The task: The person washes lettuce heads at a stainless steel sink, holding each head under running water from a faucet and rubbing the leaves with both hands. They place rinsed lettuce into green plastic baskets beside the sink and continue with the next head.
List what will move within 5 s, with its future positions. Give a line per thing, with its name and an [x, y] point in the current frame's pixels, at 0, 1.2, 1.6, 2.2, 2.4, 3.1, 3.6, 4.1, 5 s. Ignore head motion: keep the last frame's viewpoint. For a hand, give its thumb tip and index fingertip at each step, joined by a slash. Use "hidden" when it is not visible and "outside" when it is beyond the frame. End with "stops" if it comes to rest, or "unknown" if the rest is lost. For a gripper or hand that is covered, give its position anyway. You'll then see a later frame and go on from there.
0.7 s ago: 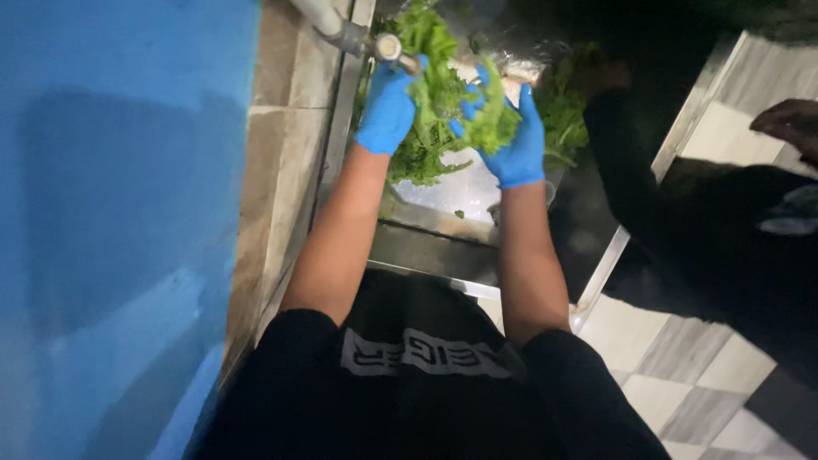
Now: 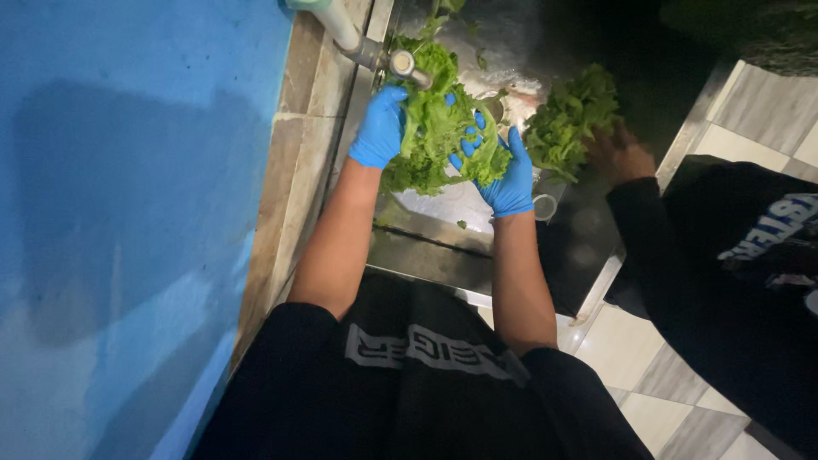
bunch of green lettuce leaves: hidden [435, 133] [435, 121] [427, 145] [443, 143] [399, 105] [427, 87] [406, 113] [424, 117]
left hand: [402, 85]/[413, 75] [418, 228]/[416, 215] [381, 259]/[378, 256] [381, 239]/[379, 236] [387, 187]/[390, 187] [358, 40]/[366, 24] [405, 70]/[408, 57] [366, 87]/[396, 68] [394, 94]/[414, 84]

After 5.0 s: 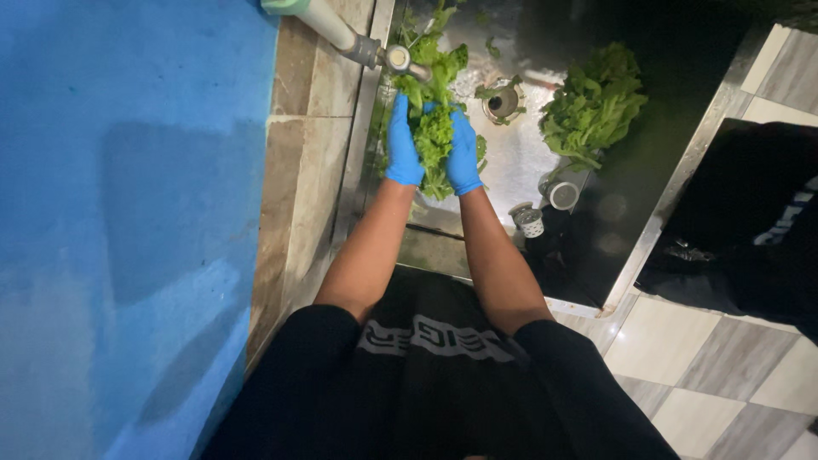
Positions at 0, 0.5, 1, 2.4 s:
bunch of green lettuce leaves: [432, 109] [437, 75] [419, 72] hidden
left hand: [402, 89]/[421, 77] [402, 49]/[411, 37] [380, 29]/[383, 17] [411, 217]/[408, 211]
right hand: [451, 108]/[440, 94] [465, 61]/[442, 37] [456, 42]/[418, 27] outside

